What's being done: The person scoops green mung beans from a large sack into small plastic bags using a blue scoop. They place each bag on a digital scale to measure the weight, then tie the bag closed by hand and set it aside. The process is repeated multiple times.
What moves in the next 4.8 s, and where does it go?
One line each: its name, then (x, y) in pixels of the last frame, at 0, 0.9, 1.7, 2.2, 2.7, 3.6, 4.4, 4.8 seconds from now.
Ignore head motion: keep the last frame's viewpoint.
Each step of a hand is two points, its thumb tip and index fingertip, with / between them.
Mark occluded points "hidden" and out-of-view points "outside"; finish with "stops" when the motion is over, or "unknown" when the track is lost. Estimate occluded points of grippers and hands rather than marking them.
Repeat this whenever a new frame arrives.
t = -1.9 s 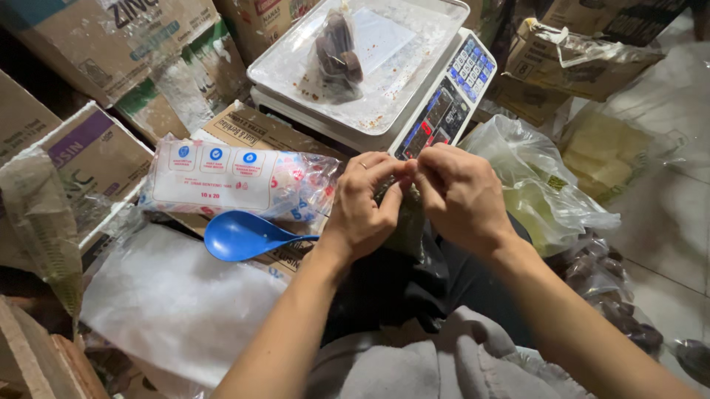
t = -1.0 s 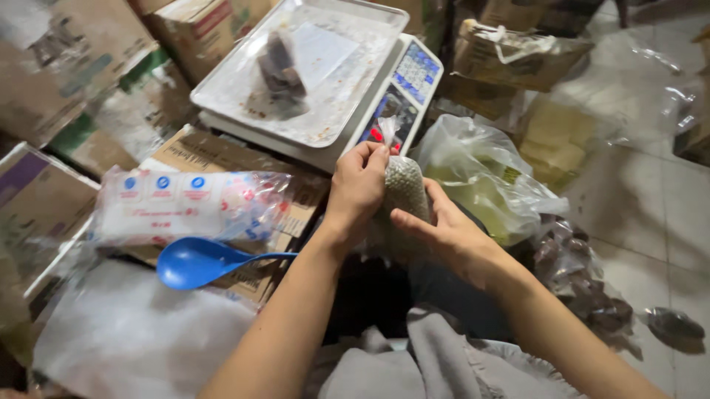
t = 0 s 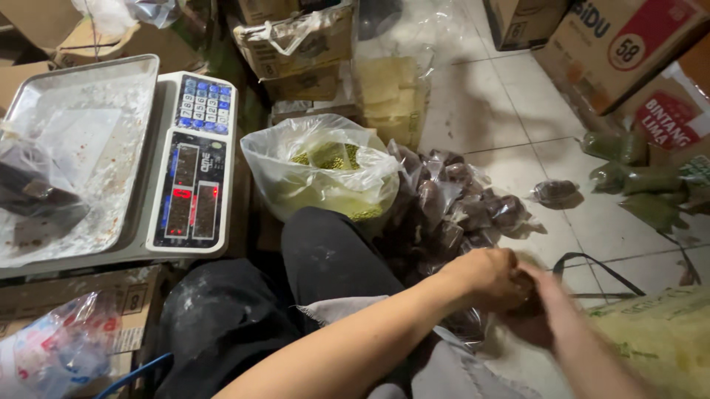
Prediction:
small clear plastic bag for mung beans: hidden hidden hidden hidden hidden hidden (114, 287) (118, 308)
left hand: (527, 286)/(508, 274) (537, 280)/(524, 260) (362, 241)/(356, 225) (213, 322)/(206, 302) (34, 373)/(8, 361) (65, 372)/(29, 349) (73, 308)/(54, 309) (173, 246)/(173, 252)
right hand: (522, 267)/(504, 263) (645, 196)/(647, 190) (512, 206)/(513, 200) (318, 234)/(316, 224) (132, 331)/(125, 328) (96, 350)/(92, 342) (151, 261)/(157, 258) (192, 262)/(198, 259)

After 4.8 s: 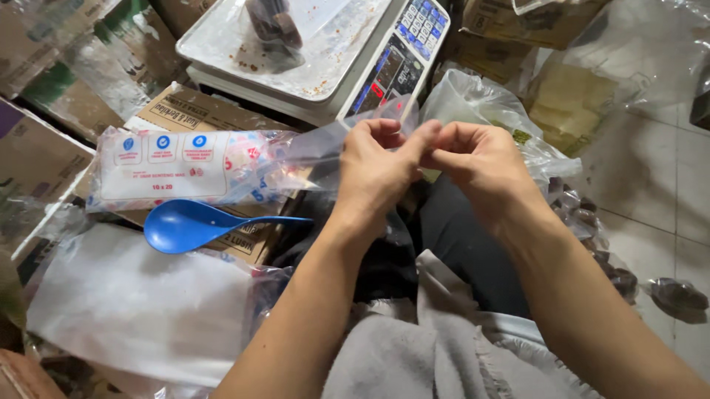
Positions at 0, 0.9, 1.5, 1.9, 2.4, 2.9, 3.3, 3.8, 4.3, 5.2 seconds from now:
small clear plastic bag for mung beans: (344, 150) (470, 149) (480, 142) (469, 126) (471, 136) (410, 145) (405, 156) (406, 149) (408, 148) (409, 141)
translucent plastic scoop: hidden hidden hidden hidden hidden hidden (492, 135) (487, 142) (483, 143) (476, 145)
large plastic sack of mung beans: (494, 116) (494, 116) (494, 116) (494, 116) (495, 129) (487, 123) (484, 129) (485, 130) (503, 138) (498, 122)
left hand: (426, 125)/(403, 131) (431, 128)/(443, 132) (472, 119)/(462, 105) (455, 124)/(461, 112) (460, 120)/(456, 115) (496, 118)/(482, 113) (465, 150)/(455, 132) (461, 151)/(463, 81) (472, 150)/(452, 76) (465, 140)/(444, 72)
right hand: (426, 148)/(428, 148) (513, 147)/(525, 138) (496, 143)/(487, 140) (499, 118)/(496, 105) (476, 139)/(471, 161) (486, 135)/(482, 144) (486, 144)/(487, 153) (496, 145)/(492, 144) (515, 136)/(569, 102) (471, 145)/(471, 149)

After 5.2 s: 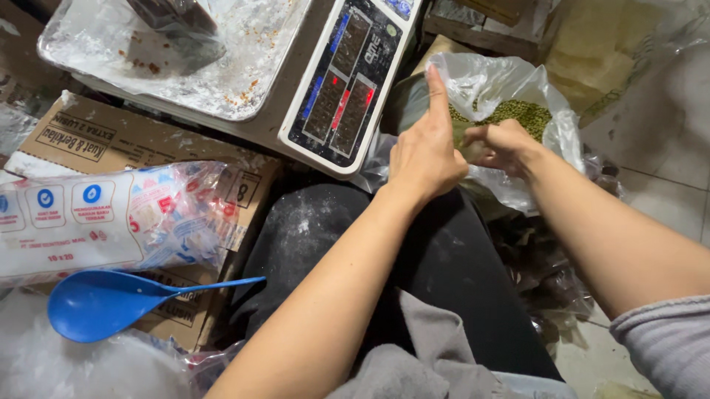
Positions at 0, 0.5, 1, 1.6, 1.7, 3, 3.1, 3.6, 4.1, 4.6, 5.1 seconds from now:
small clear plastic bag for mung beans: (377, 161) (368, 164) (409, 180) (524, 133) (529, 128) (557, 137) (555, 137) (554, 137) (557, 143) (559, 158) (529, 146)
translucent plastic scoop: (472, 135) (475, 133) (539, 135) (684, 84) (701, 81) outside outside outside outside outside (662, 92)
large plastic sack of mung beans: (497, 124) (508, 137) (546, 196) stops
left hand: (451, 155)/(420, 63) (465, 142)/(426, 91) (452, 117)/(464, 114) (606, 120)/(573, 103) (608, 119)/(579, 85) (638, 96)/(617, 34) (638, 96)/(621, 32) (637, 95)/(616, 36) (644, 114)/(622, 27) (626, 142)/(610, 56) (590, 111)/(566, 39)
right hand: (465, 136)/(465, 140) (512, 154)/(499, 138) (598, 143)/(571, 116) outside outside outside outside outside outside outside outside

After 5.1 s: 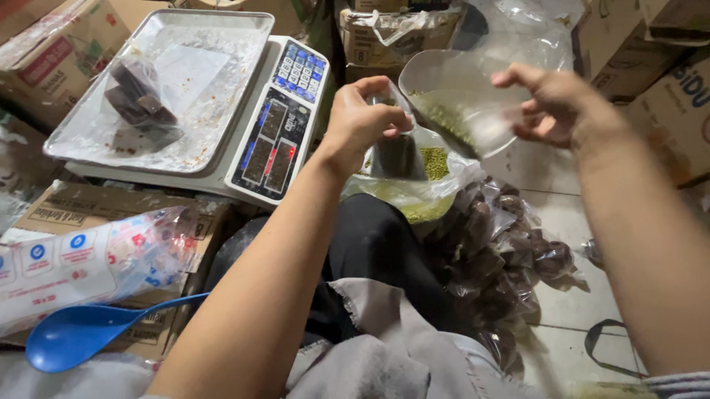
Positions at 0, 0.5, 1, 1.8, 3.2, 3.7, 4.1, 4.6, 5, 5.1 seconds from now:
small clear plastic bag for mung beans: (395, 150) (356, 147) (356, 144) (241, 76) (117, 103) (125, 108) stops
blue plastic spoon: (75, 336) (75, 336) (75, 336) (75, 336) (75, 336) (75, 336) (75, 336) outside outside outside
translucent plastic scoop: (460, 103) (429, 128) hidden hidden hidden hidden hidden hidden hidden hidden
left hand: (406, 116)/(389, 83) (352, 115)/(346, 92) (344, 103)/(342, 72) (176, 46)/(178, 69) outside/(8, 43) (57, 90)/(86, 118) (51, 217)/(58, 222) (66, 282)/(69, 282) outside outside
right hand: (497, 86)/(506, 91) (444, 142)/(453, 157) (367, 89)/(365, 102) outside (160, 34)/(163, 28) (159, 66)/(161, 61) (121, 224)/(124, 216) (136, 326)/(137, 315) (107, 278)/(111, 265) (114, 255)/(120, 242)

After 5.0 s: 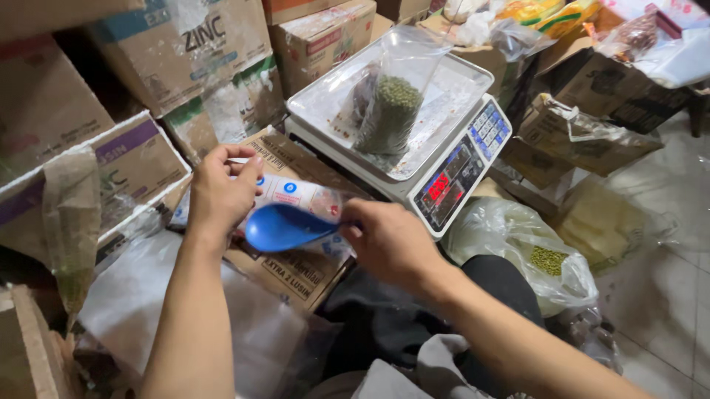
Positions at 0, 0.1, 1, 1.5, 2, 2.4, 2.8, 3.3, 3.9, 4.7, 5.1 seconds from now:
blue plastic spoon: (286, 227) (301, 206) (440, 60) (432, 78) (437, 83) (452, 81) (468, 73) (476, 81) (535, 151) (583, 252) (557, 212)
left hand: (258, 161)/(254, 158) (260, 153)/(255, 149) (415, 101)/(372, 44) (396, 113)/(376, 50) (398, 106)/(379, 58) (400, 109)/(382, 63) (407, 106)/(382, 56) (407, 116)/(379, 66) (414, 147)/(376, 103) (413, 151)/(374, 108) (405, 125)/(366, 90)
right hand: (344, 231)/(345, 221) (363, 218)/(365, 209) (509, 36)/(508, 24) (478, 53)/(487, 42) (465, 98)/(468, 92) (495, 110)/(498, 103) (515, 108)/(518, 100) (522, 114)/(522, 107) (570, 191)/(572, 182) (602, 286)/(601, 273) (584, 250)/(581, 240)

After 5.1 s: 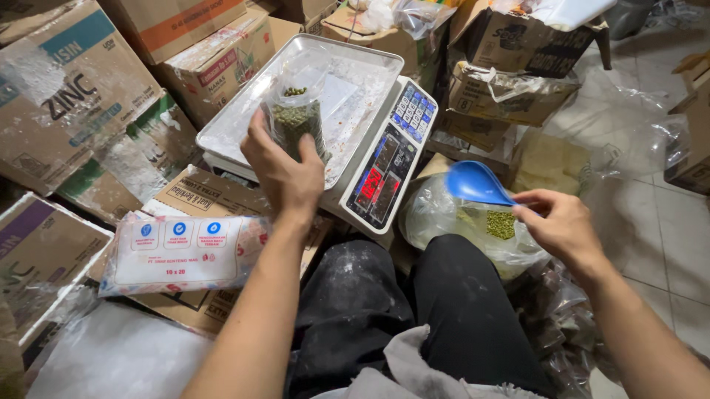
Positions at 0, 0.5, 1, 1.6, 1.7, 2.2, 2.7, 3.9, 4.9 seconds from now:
small clear plastic bag for mung beans: (297, 122) (296, 129) (300, 132) (313, 127) (322, 132) (360, 175) (356, 226) (335, 228) (352, 223)
blue plastic spoon: (477, 184) (261, 261) (228, 288) (180, 326) stops
left hand: (307, 136)/(256, 112) (273, 35)/(271, 47) (287, 90)/(274, 94) (301, 62)/(294, 74) (317, 63)/(309, 76) (359, 97)/(347, 111) (362, 179)/(348, 184) (324, 195)/(318, 190) (362, 234)/(365, 214)
right hand: (518, 211)/(515, 201) (317, 264)/(295, 252) (294, 292)/(263, 275) (333, 217)/(331, 204) (369, 172)/(369, 160) (405, 78)/(407, 74) (375, 186)/(375, 161) (373, 250)/(370, 169) (349, 220)/(331, 191)

